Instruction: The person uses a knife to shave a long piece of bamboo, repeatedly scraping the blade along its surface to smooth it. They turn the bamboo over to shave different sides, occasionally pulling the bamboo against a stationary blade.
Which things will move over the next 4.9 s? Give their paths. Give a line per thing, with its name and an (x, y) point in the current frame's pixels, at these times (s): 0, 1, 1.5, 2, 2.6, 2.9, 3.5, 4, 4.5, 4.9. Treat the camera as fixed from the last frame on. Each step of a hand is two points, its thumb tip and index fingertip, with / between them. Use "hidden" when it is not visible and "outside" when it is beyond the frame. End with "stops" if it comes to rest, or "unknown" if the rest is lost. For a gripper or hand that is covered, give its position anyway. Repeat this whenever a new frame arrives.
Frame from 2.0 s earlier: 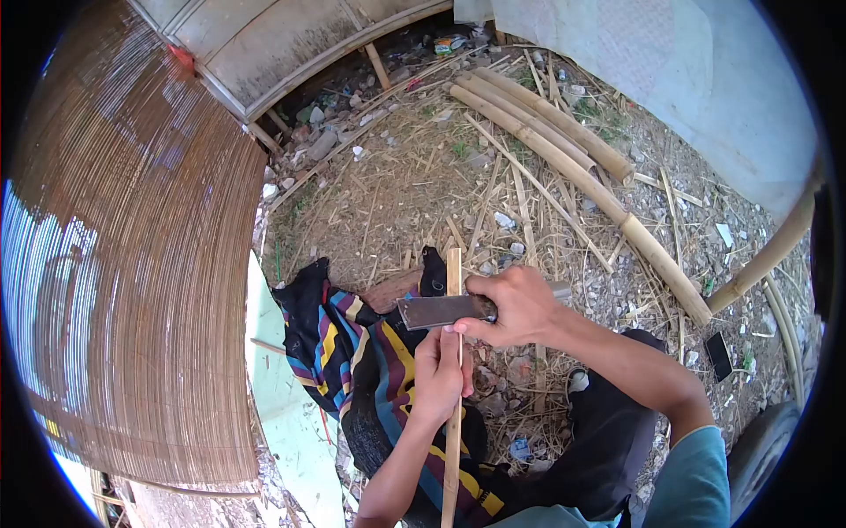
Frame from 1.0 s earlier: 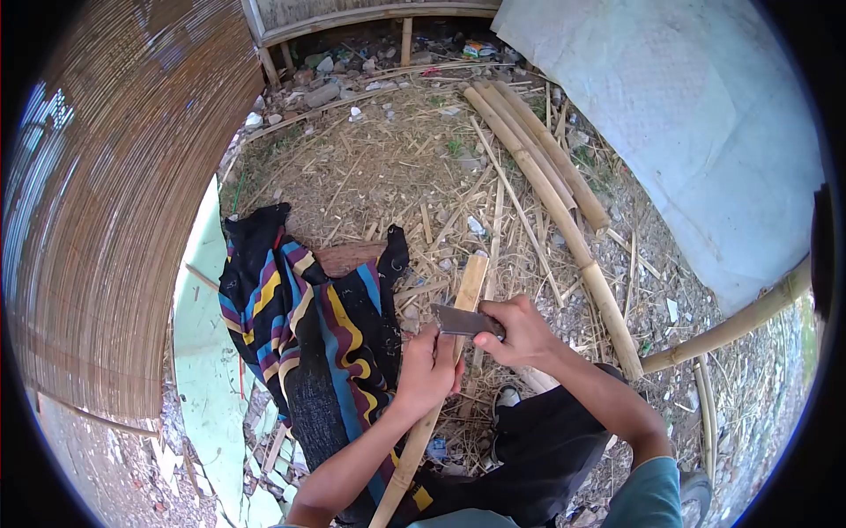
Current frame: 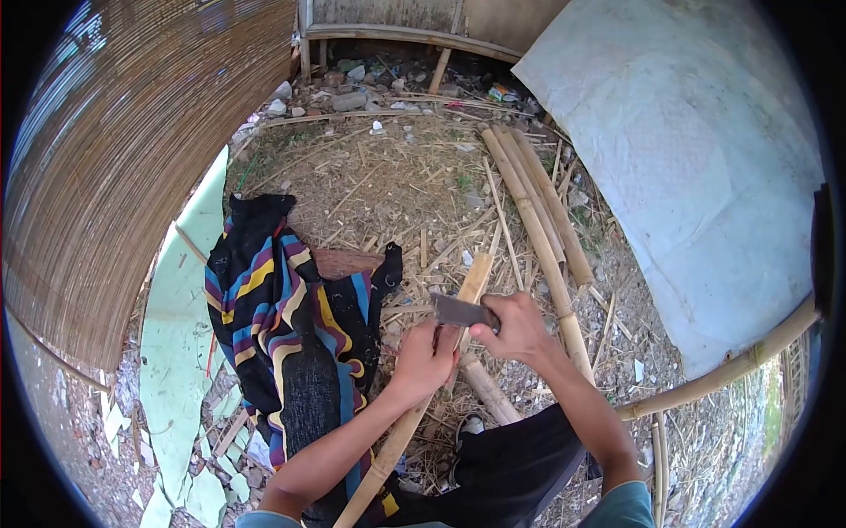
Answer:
long flat bamboo strip: (426, 396) (422, 391) (419, 390) (413, 394) (413, 390) (412, 389) (407, 370) (421, 358) (421, 380) (422, 383)
knife with metal handle: (486, 317) (478, 310) (474, 336) (470, 327) (482, 277) (488, 258) (514, 317) (507, 309) (461, 353) (473, 341)
left hand: (452, 322)/(454, 333) (447, 318)/(456, 343) (441, 322)/(448, 332) (437, 312)/(442, 328) (440, 314)/(443, 333) (438, 316)/(445, 329) (423, 310)/(436, 316) (425, 316)/(446, 316) (435, 322)/(440, 345) (435, 325)/(441, 352)
right hand: (464, 326)/(494, 319) (465, 309)/(480, 311) (450, 339)/(478, 335) (449, 319)/(480, 314) (457, 281)/(492, 292) (458, 283)/(492, 286) (513, 276)/(506, 313) (514, 297)/(505, 323) (434, 367)/(475, 350) (446, 350)/(478, 337)

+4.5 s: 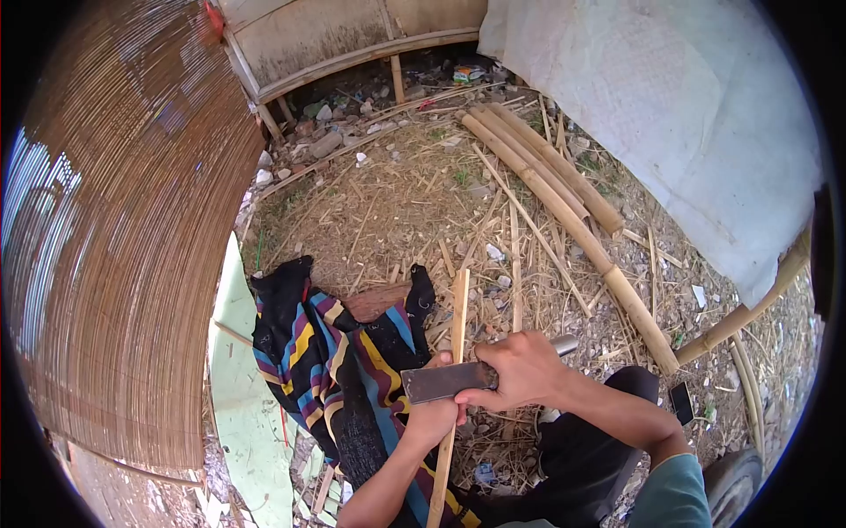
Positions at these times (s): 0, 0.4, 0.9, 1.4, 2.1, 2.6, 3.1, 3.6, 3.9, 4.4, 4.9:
long flat bamboo strip: (452, 412) (455, 412) (456, 411) (447, 420) (439, 425) (443, 422) (458, 416) (429, 410) (424, 410) (456, 414) (454, 427)
knife with metal handle: (484, 375) (492, 359) (493, 359) (494, 345) (469, 376) (470, 333) (499, 242) (545, 362) (522, 346) (488, 362) (486, 359)
left hand: (449, 353)/(462, 372) (451, 354)/(467, 377) (458, 357)/(472, 375) (441, 348)/(458, 383) (433, 348)/(455, 371) (434, 347)/(454, 370) (447, 349)/(466, 375) (416, 339)/(442, 357) (427, 342)/(436, 359) (464, 356)/(470, 365) (457, 358)/(473, 369)
right hand: (458, 398)/(499, 365) (464, 379)/(501, 350) (467, 383)/(505, 352) (464, 372)/(503, 352) (437, 383)/(486, 358) (435, 340)/(493, 323) (471, 242)/(519, 253) (511, 384)/(545, 363) (505, 359)/(533, 348) (468, 374)/(484, 353) (462, 374)/(489, 356)

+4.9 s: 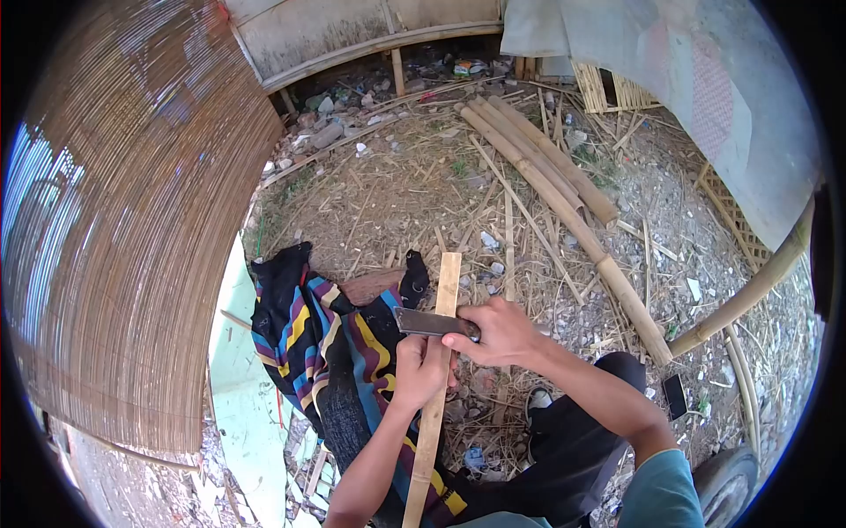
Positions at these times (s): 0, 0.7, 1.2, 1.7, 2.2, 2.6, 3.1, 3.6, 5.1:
long flat bamboo strip: (435, 396) (428, 386) (433, 391) (460, 382) (421, 368) (422, 367) (429, 378) (435, 388) (450, 395)
knife with metal handle: (467, 329) (466, 323) (479, 285) (489, 271) (517, 267) (457, 314) (462, 323) (521, 254) (484, 336)
left hand: (438, 327)/(455, 340) (426, 308)/(444, 327) (423, 316)/(446, 339) (453, 318)/(473, 348) (438, 325)/(442, 317) (416, 318)/(434, 331) (429, 323)/(441, 336) (437, 332)/(450, 348) (470, 360)/(471, 374)
right hand: (442, 341)/(471, 328) (446, 342)/(472, 316) (449, 328)/(483, 305) (463, 260)/(493, 257) (500, 249)/(501, 252) (446, 321)/(455, 297) (443, 338)/(469, 309) (518, 249)/(522, 266) (468, 340)/(491, 326)

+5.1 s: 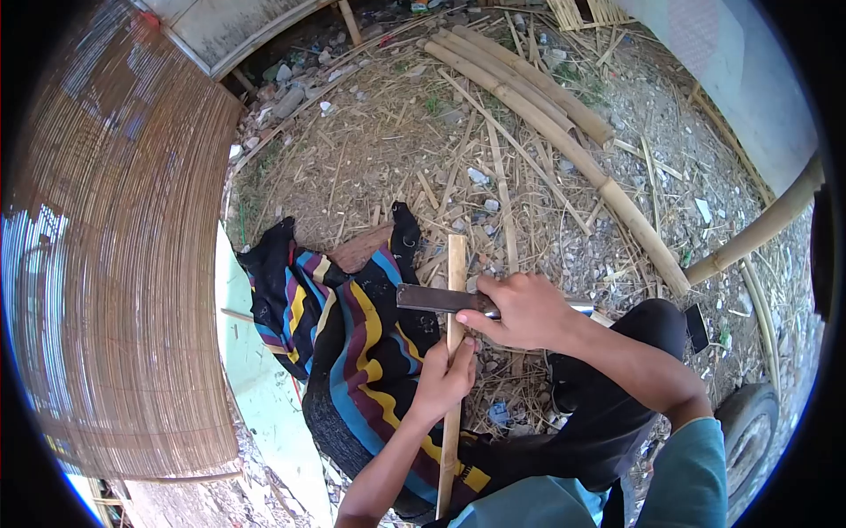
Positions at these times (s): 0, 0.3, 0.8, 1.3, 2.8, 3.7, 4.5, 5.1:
long flat bamboo strip: (455, 376) (456, 388) (447, 382) (411, 378) (202, 310) (279, 275) (386, 346) (422, 339)
knife with metal handle: (482, 305) (476, 349) (490, 281) (512, 227) (527, 238) (524, 237) (522, 243) (503, 252)
left hand: (471, 333)/(476, 347) (468, 362)/(477, 352) (465, 338)/(472, 355) (424, 320)/(431, 340) (197, 167)/(189, 200) (319, 176)/(257, 196) (417, 285)/(412, 292) (421, 275)/(441, 301)
right hand: (463, 315)/(490, 289) (452, 369)/(485, 334) (472, 287)/(501, 281) (507, 219)/(514, 260) (526, 199)/(514, 245) (527, 207)/(517, 251) (497, 227)/(500, 229) (527, 213)/(477, 240)

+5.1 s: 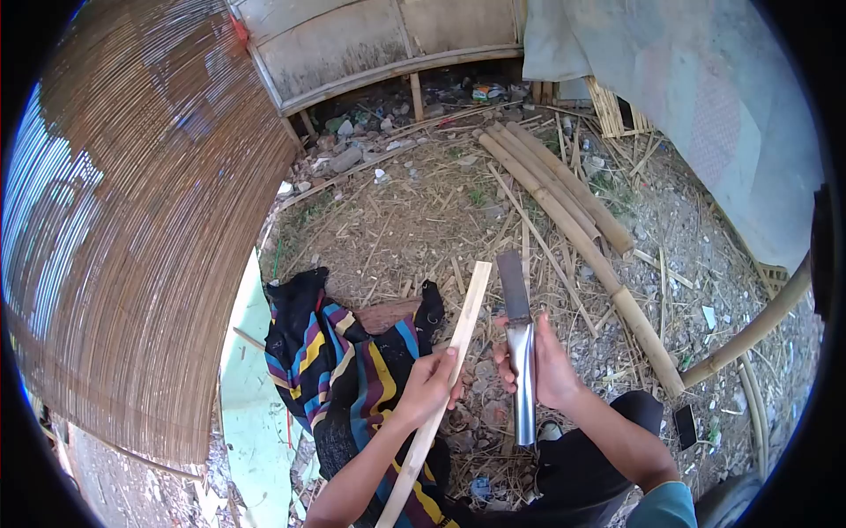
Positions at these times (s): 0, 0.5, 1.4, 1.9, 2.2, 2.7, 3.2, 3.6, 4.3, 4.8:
long flat bamboo strip: (439, 396) (453, 399) (427, 412) (458, 411) (440, 396) (424, 396) (436, 393) (441, 402) (427, 393) (430, 396)
knife with metal handle: (520, 337) (502, 369) (486, 279) (502, 220) (525, 254) (547, 300) (502, 312) (486, 352) (545, 277) (463, 361)
left hand: (451, 344)/(461, 369) (461, 360)/(465, 392) (417, 345)/(437, 377) (458, 367)/(473, 394) (437, 345)/(457, 365) (413, 342)/(447, 339) (439, 355)/(448, 357) (455, 363)/(456, 366) (429, 355)/(454, 349) (433, 358)/(450, 384)
right hand: (544, 309)/(501, 325) (476, 381)/(504, 359) (465, 275)/(503, 271) (490, 215)/(519, 222) (507, 251)/(522, 270) (556, 275)/(541, 290) (493, 339)/(501, 307) (480, 362)/(493, 348) (550, 262)/(539, 290) (454, 380)/(481, 353)

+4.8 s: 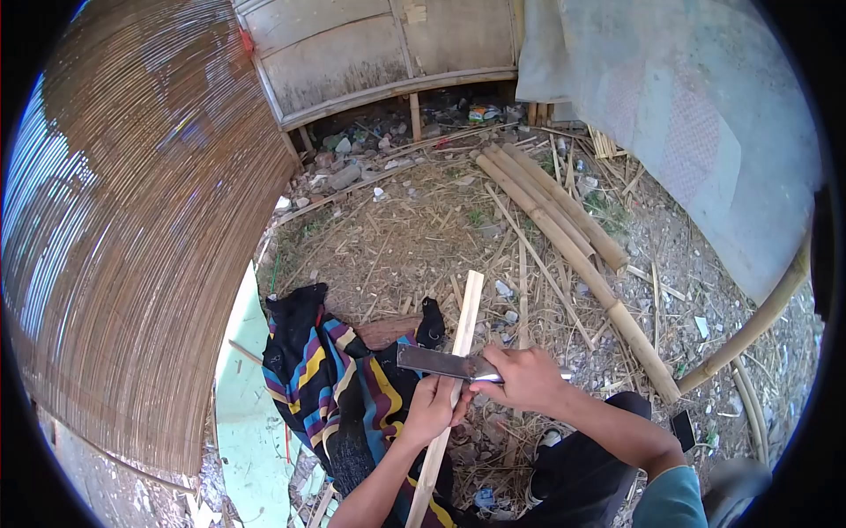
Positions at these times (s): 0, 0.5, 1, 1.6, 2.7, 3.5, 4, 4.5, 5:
long flat bamboo strip: (448, 403) (457, 404) (446, 398) (452, 407) (452, 399) (451, 409) (439, 401) (468, 406) (451, 410)
knife with metal handle: (478, 368) (513, 292) (493, 316) (501, 320) (492, 332) (516, 284) (503, 320) (531, 274) (523, 294)
left hand: (451, 366)/(466, 391) (460, 352)/(483, 361) (450, 334)/(467, 349) (467, 364)/(476, 362) (476, 361)/(468, 363) (463, 364)/(472, 357) (452, 353)/(463, 348) (485, 374)/(482, 357) (468, 362)/(473, 376)
right hand: (471, 386)/(495, 360) (504, 306)/(532, 290) (484, 331)/(511, 308) (492, 336)/(515, 312) (489, 340)/(502, 334) (501, 300)/(523, 297) (499, 325)/(511, 324) (526, 274)/(543, 279) (518, 293)/(528, 304)

